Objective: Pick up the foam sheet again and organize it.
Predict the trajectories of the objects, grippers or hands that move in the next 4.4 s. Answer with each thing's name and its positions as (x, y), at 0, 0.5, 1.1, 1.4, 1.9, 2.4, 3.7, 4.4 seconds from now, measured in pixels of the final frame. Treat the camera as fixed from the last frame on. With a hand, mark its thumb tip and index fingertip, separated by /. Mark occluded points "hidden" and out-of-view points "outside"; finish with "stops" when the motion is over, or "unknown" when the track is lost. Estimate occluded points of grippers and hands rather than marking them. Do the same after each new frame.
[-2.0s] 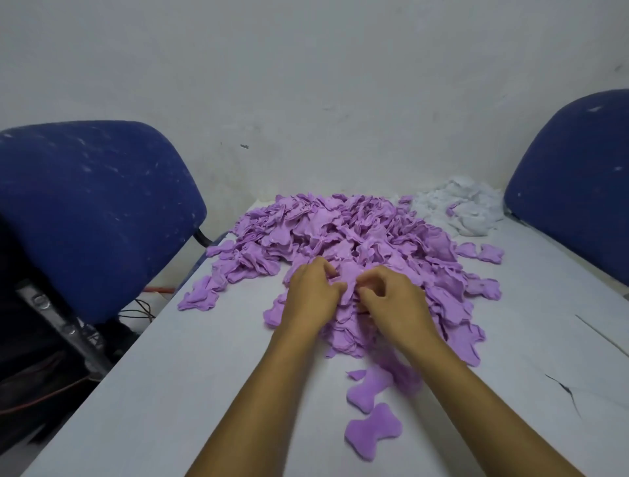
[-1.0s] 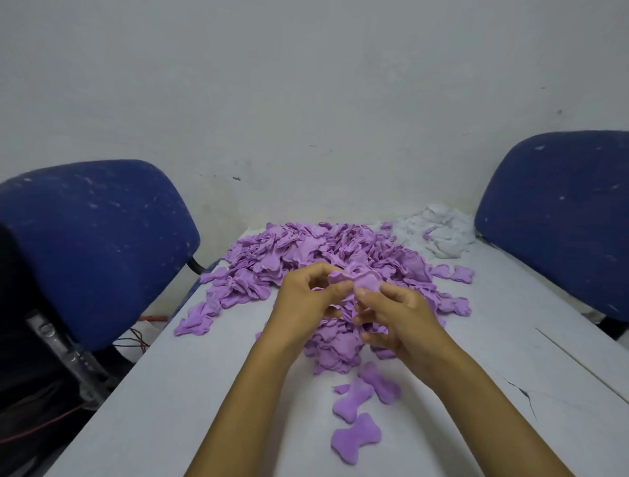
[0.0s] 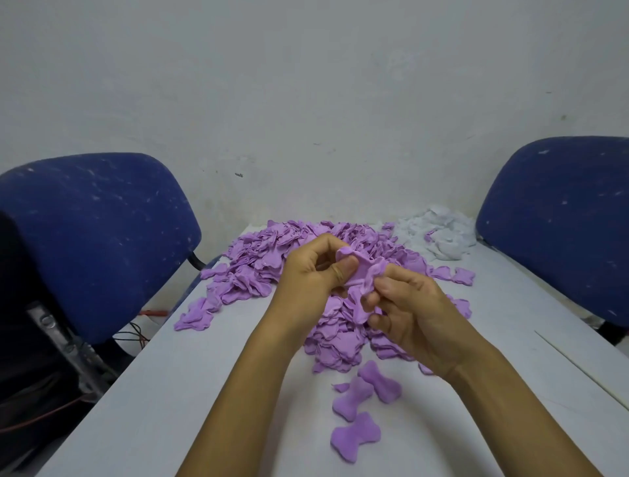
purple bow-shaped foam piece: (363, 272) (363, 265) (398, 283) (386, 284) (349, 287) (364, 276) (378, 289) (373, 276)
left hand: (353, 259)/(354, 265) (362, 261)/(365, 266) (388, 258)/(385, 255) (371, 277)/(376, 274) (342, 272)/(344, 267) (355, 259)/(366, 262) (373, 278)/(371, 267) (367, 271)/(354, 278)
right hand: (369, 285)/(367, 286) (369, 276)/(377, 287) (378, 268)/(393, 277) (367, 293)/(372, 280) (343, 291)/(343, 292) (379, 274)/(346, 281) (366, 287)/(366, 272) (379, 269)/(376, 267)

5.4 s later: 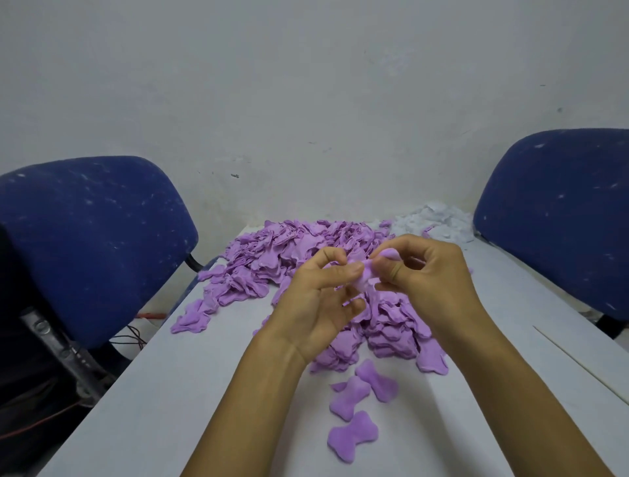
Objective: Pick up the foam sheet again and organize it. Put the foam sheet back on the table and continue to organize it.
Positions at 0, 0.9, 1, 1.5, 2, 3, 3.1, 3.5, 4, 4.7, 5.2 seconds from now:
purple bow-shaped foam piece: (371, 266) (369, 276) (371, 277) (375, 271) (361, 263) (360, 260) (359, 260) (353, 287) (349, 272) (348, 401) (348, 401)
left hand: (372, 279)/(350, 264) (364, 276)/(353, 268) (369, 276)/(358, 268) (360, 254)/(363, 256) (374, 272)/(353, 250) (352, 262)/(350, 257) (350, 260)/(349, 255) (337, 289)/(345, 280) (340, 267)/(340, 252) (321, 273)/(330, 284) (334, 349)/(347, 327)
right hand: (371, 259)/(370, 257) (366, 268)/(362, 263) (372, 264)/(368, 260) (379, 251)/(375, 253) (372, 257)/(368, 255) (372, 261)/(368, 255) (373, 262)/(372, 254) (370, 286)/(367, 287) (371, 258)/(366, 247) (377, 268)/(371, 275) (352, 344)/(339, 331)

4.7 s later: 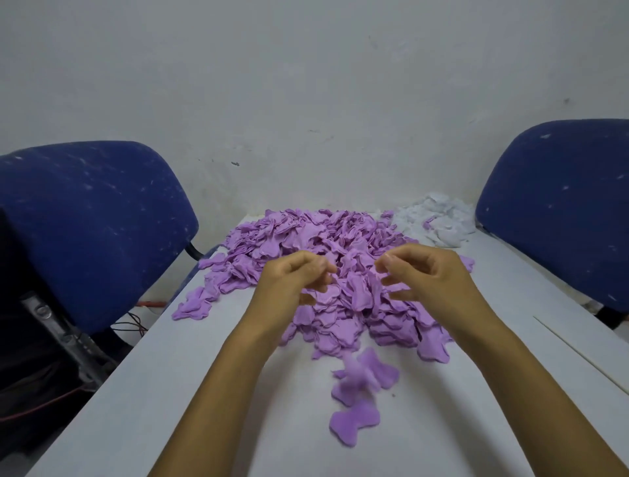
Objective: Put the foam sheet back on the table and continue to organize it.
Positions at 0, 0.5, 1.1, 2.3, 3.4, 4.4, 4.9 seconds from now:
purple bow-shaped foam piece: hidden (345, 330) (349, 284) (360, 241) (400, 237) (359, 244) (369, 248)
left hand: (325, 260)/(334, 271) (336, 337)/(349, 315) (345, 281)/(345, 275) (349, 232)/(344, 240) (412, 242)/(411, 253) (350, 234)/(353, 222) (330, 202)/(356, 215)
right hand: (382, 255)/(375, 263) (354, 332)/(341, 319) (348, 292)/(352, 293) (366, 236)/(335, 235) (407, 242)/(413, 248) (353, 246)/(357, 235) (382, 269)/(364, 268)

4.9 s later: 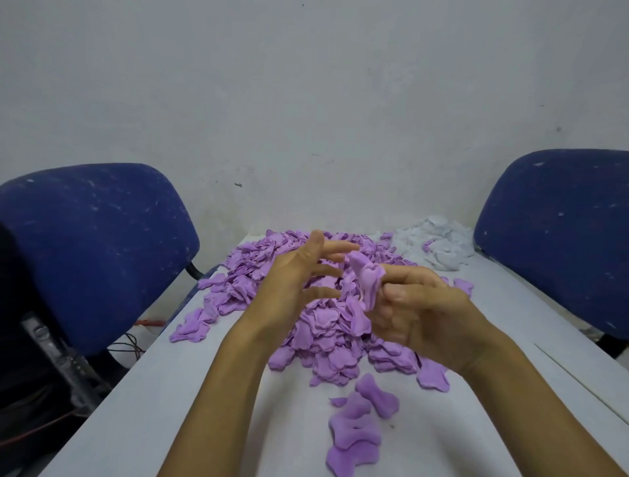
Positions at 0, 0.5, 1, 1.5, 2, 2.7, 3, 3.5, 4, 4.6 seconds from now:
purple bow-shaped foam piece: (367, 276) (353, 274) (384, 269) (380, 274) (370, 266) (380, 261) (368, 262) (360, 266) (370, 392) (370, 392)
left hand: (329, 231)/(354, 243) (354, 262)/(343, 269) (395, 274)/(392, 281) (372, 262)/(372, 258) (362, 243)/(353, 264) (309, 253)/(320, 237) (364, 265)/(366, 257) (343, 253)/(347, 256) (333, 284)/(342, 287) (374, 294)/(373, 284)
right hand: (379, 298)/(362, 296) (356, 292)/(359, 295) (396, 273)/(395, 276) (369, 282)/(369, 268) (378, 268)/(376, 266) (391, 259)/(386, 261) (381, 261)/(369, 257) (376, 267)/(372, 254) (383, 285)/(382, 283) (374, 295)/(367, 296)

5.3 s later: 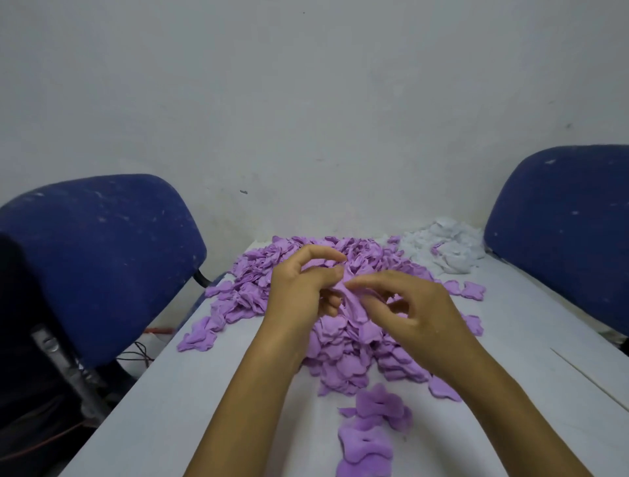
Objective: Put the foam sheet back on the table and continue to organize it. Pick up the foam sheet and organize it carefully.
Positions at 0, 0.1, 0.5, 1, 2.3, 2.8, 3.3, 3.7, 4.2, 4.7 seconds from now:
purple bow-shaped foam piece: (351, 295) (350, 294) (365, 309) (367, 275) (378, 292) (352, 300) (379, 288) (366, 280) (411, 289) (379, 268)
left hand: (339, 272)/(345, 262) (336, 268)/(345, 261) (354, 279)/(359, 264) (375, 268)/(359, 278) (363, 276)/(364, 281) (336, 280)/(331, 262) (377, 271)/(380, 274) (366, 266)/(366, 278) (415, 263)/(413, 267) (365, 254)/(360, 263)
right hand: (358, 293)/(344, 284) (364, 293)/(347, 290) (368, 328)/(368, 341) (375, 293)/(370, 293) (383, 296)/(382, 276) (340, 316)/(357, 334) (378, 302)/(361, 301) (372, 291)/(379, 302) (407, 275)/(416, 276) (386, 276)/(376, 258)

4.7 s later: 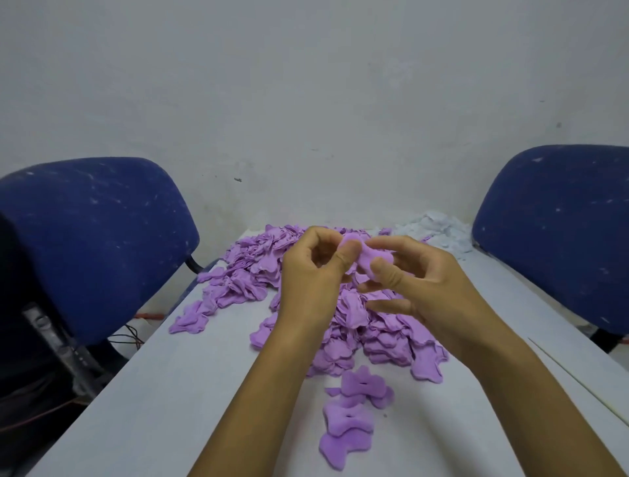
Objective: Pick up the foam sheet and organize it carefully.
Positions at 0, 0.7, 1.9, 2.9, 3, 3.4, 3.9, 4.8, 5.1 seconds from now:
purple bow-shaped foam piece: (366, 253) (356, 257) (375, 263) (376, 247) (382, 245) (363, 254) outside stops
left hand: (353, 240)/(348, 248) (347, 256)/(349, 249) (365, 267)/(369, 277) (377, 269)/(378, 255) (380, 278)/(381, 264) (350, 253)/(356, 247) (308, 236)/(332, 230) (318, 308)/(340, 285) (342, 297)/(342, 290)
right hand: (372, 260)/(364, 244) (364, 256)/(358, 255) (375, 255)/(370, 254) (388, 240)/(380, 244) (394, 238)/(386, 242) (373, 246)/(370, 243) (396, 223)/(376, 232) (347, 313)/(355, 294) (351, 306)/(346, 292)

